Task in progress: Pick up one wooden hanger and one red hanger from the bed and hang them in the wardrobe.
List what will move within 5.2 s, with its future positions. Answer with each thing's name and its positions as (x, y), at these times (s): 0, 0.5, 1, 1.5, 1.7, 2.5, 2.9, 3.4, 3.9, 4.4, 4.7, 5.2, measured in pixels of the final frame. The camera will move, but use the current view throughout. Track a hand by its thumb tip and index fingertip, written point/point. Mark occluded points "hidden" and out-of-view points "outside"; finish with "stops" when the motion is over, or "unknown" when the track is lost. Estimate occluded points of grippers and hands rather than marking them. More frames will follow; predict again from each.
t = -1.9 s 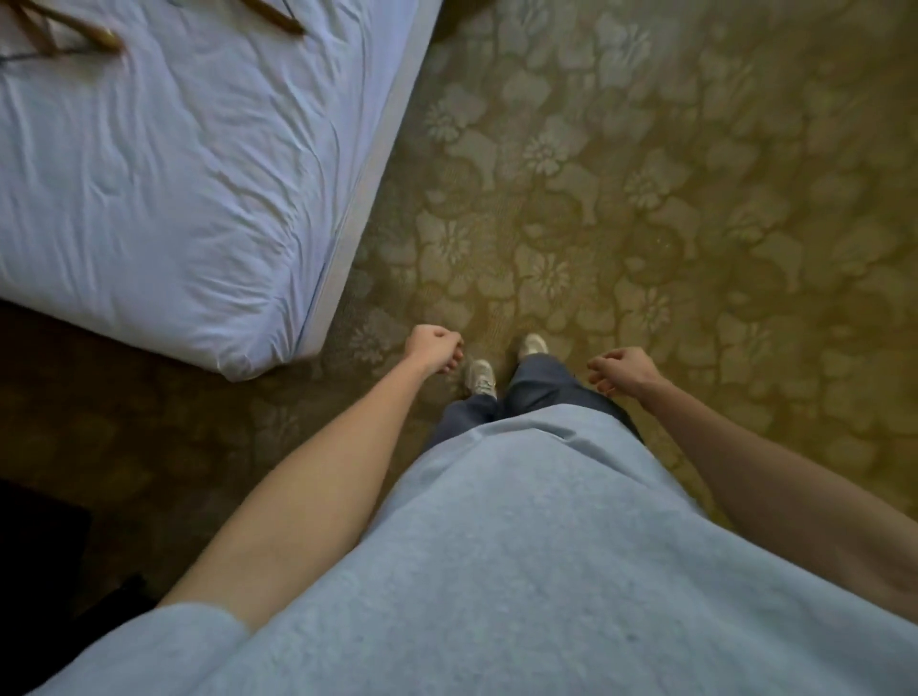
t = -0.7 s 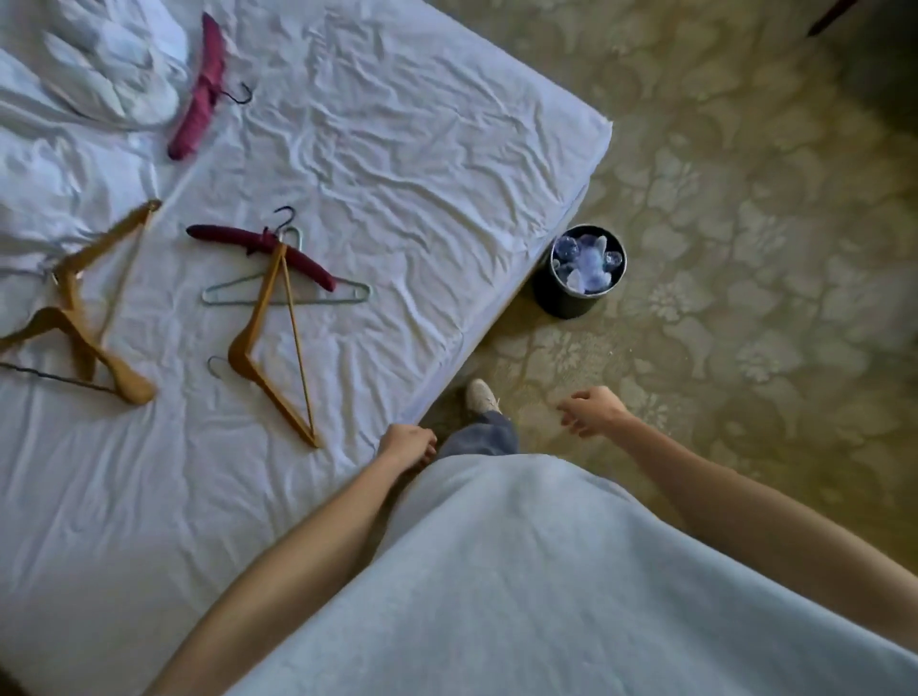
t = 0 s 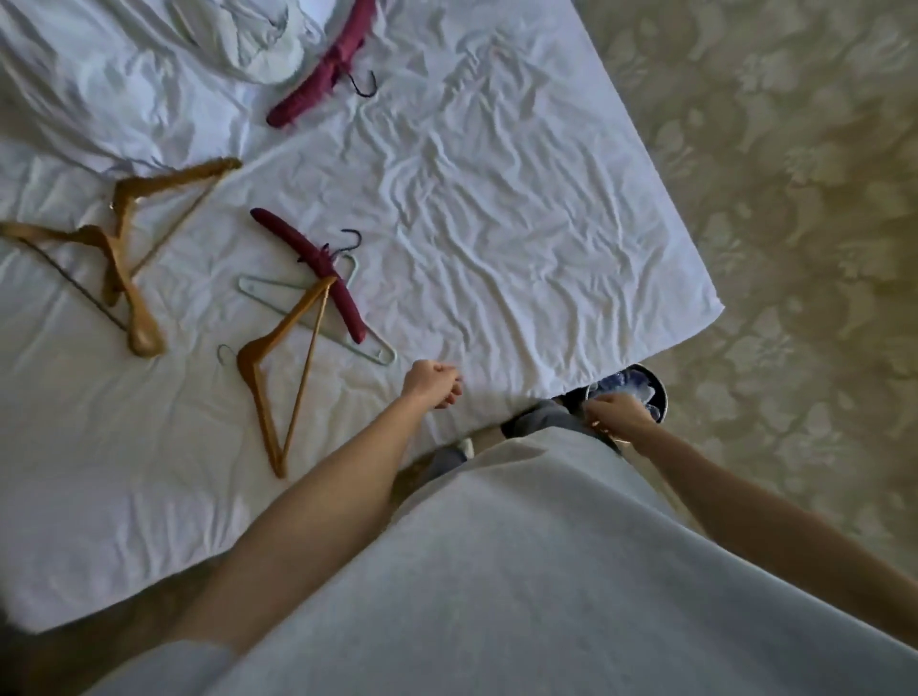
slim wooden hanger: (254, 357) (254, 357) (254, 357) (250, 363) (244, 357) (239, 335) (203, 310) (202, 375) outside outside outside outside
red padded hanger: (334, 62) (334, 62) (334, 62) (334, 62) (341, 59) (359, 125) (288, 205) (247, 290) (158, 614) outside outside outside
left hand: (453, 374)/(460, 383) (420, 358)/(429, 365) (333, 303)/(341, 315) (291, 307)/(316, 333) (289, 303)/(308, 326) (288, 299)/(300, 313) (266, 312)/(282, 318) (282, 380)/(306, 382) (228, 676)/(253, 659) outside outside outside
right hand: (591, 412)/(590, 424) (507, 330)/(507, 339) (390, 216)/(390, 223) (316, 128)/(318, 132) (282, 101)/(303, 118) (335, 179)/(341, 177) (318, 250)/(327, 226) (306, 358)/(297, 343) (224, 647)/(225, 623) outside outside outside

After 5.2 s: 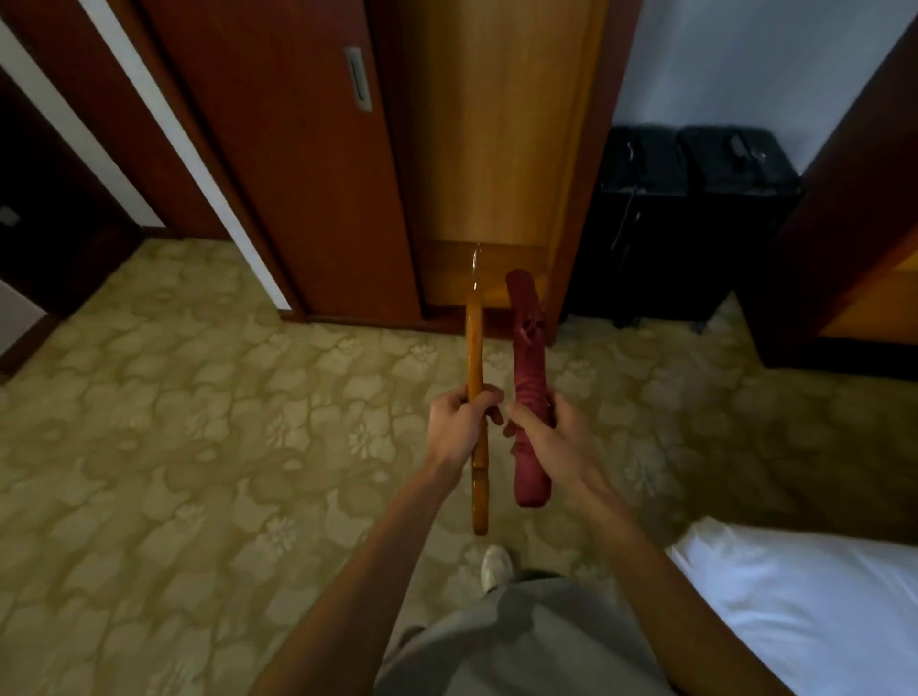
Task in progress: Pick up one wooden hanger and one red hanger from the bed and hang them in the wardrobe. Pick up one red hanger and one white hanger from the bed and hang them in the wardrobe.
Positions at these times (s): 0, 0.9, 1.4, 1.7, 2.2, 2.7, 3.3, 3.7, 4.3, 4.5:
slim wooden hanger: (475, 333) (430, 51) outside outside outside outside outside hidden hidden hidden
red padded hanger: (529, 359) (443, 46) outside outside outside outside outside hidden hidden hidden
left hand: (495, 394)/(504, 403) (439, 91)/(445, 97) outside outside outside outside outside (499, 95)/(500, 96) (458, 215)/(452, 206) (460, 228)/(455, 225)
right hand: (506, 403)/(514, 395) (435, 78)/(441, 78) outside outside outside outside outside (505, 88)/(504, 91) (458, 237)/(454, 244) (460, 253)/(452, 264)

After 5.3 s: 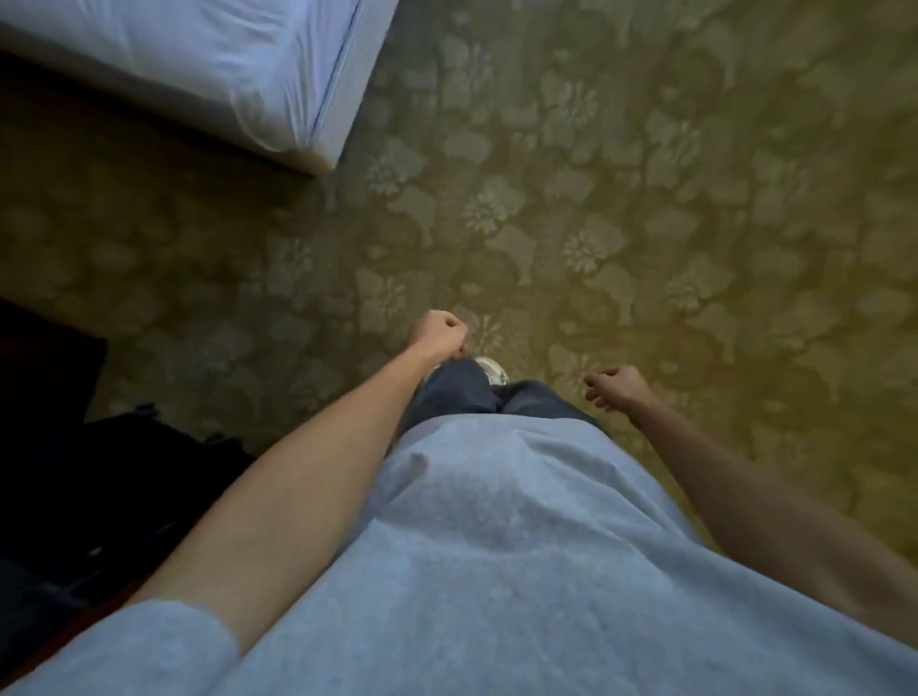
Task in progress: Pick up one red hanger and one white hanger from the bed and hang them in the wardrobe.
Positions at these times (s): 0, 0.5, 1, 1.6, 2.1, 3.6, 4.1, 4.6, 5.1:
left hand: (458, 331)/(466, 338) (397, 254)/(404, 265) outside outside outside outside outside outside outside
right hand: (590, 380)/(588, 392) (542, 127)/(537, 142) outside outside outside outside outside outside outside

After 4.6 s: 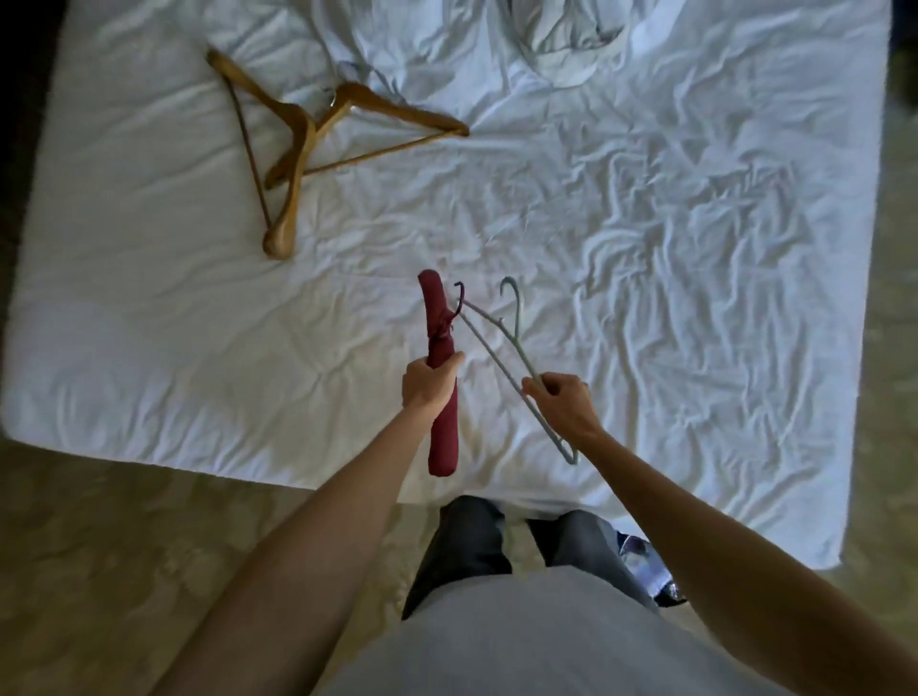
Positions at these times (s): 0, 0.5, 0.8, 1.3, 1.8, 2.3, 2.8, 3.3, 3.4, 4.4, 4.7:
red padded hanger: (440, 344) (419, 488) (357, 643) outside outside outside outside outside outside hidden hidden
white plastic hanger: (514, 356) (523, 434) (421, 548) outside outside outside outside outside outside hidden hidden
left hand: (463, 356)/(455, 379) (450, 493)/(460, 509) (390, 640)/(407, 645) outside outside outside outside outside outside unknown
right hand: (527, 381)/(526, 400) (527, 497)/(541, 509) (429, 635)/(448, 635) outside outside outside outside outside outside unknown

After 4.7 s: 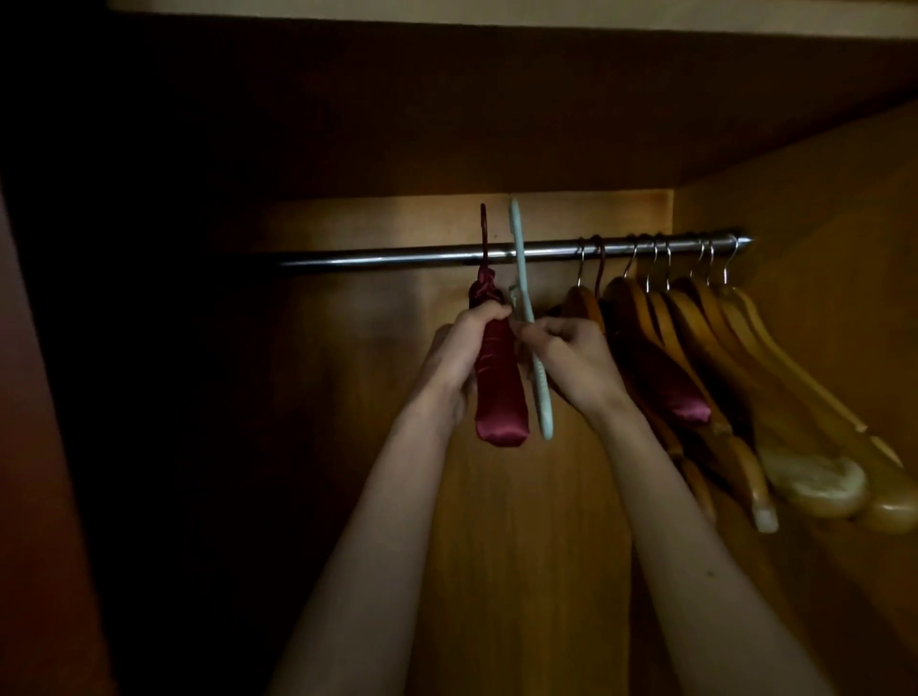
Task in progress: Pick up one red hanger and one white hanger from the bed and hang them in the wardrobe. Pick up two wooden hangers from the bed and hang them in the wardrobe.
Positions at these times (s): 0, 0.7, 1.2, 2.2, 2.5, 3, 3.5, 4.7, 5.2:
red padded hanger: (495, 344) (527, 367) (526, 344) hidden hidden hidden hidden hidden hidden
white plastic hanger: (528, 319) (559, 354) (596, 353) hidden hidden hidden hidden hidden hidden
left hand: (511, 312)/(517, 331) (532, 327)/(541, 349) (537, 550)/(547, 569) outside unknown
right hand: (518, 322)/(513, 350) (556, 348)/(544, 378) (571, 558)/(561, 559) outside unknown

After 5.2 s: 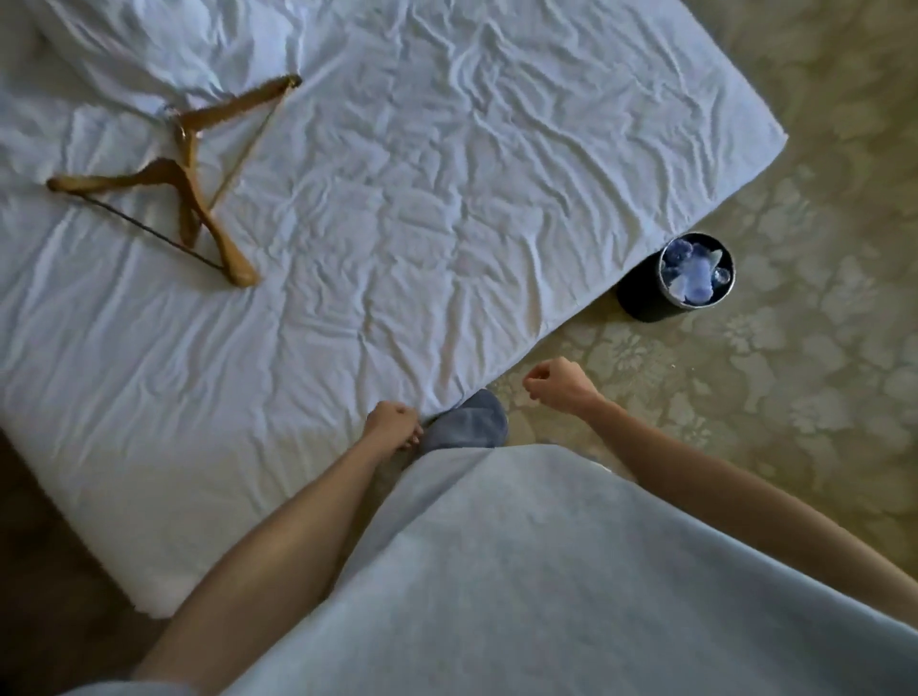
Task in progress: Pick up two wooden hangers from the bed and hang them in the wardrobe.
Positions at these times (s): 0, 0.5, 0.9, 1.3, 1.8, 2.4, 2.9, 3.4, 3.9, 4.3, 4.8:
wide-shouldered wooden hanger: (172, 175) (172, 175) (172, 175) (172, 175) (171, 172) (157, 198) (182, 241) (239, 387) outside outside outside
slim wooden hanger: (188, 125) (188, 125) (188, 125) (188, 125) (188, 125) (198, 145) (190, 157) (201, 275) (237, 617) outside outside
left hand: (412, 417)/(420, 432) (431, 369)/(443, 375) (358, 279)/(365, 275) (221, 216)/(217, 219) (204, 203)/(191, 214) (193, 220)/(206, 233) (234, 243)/(256, 255) (283, 359)/(312, 352) (352, 653)/(387, 615) outside outside
right hand: (534, 385)/(534, 393) (537, 319)/(543, 326) (411, 244)/(411, 255) (261, 180)/(263, 191) (209, 136)/(212, 136) (200, 184)/(225, 189) (233, 205)/(258, 203) (255, 299)/(290, 294) (326, 594)/(347, 582) outside outside

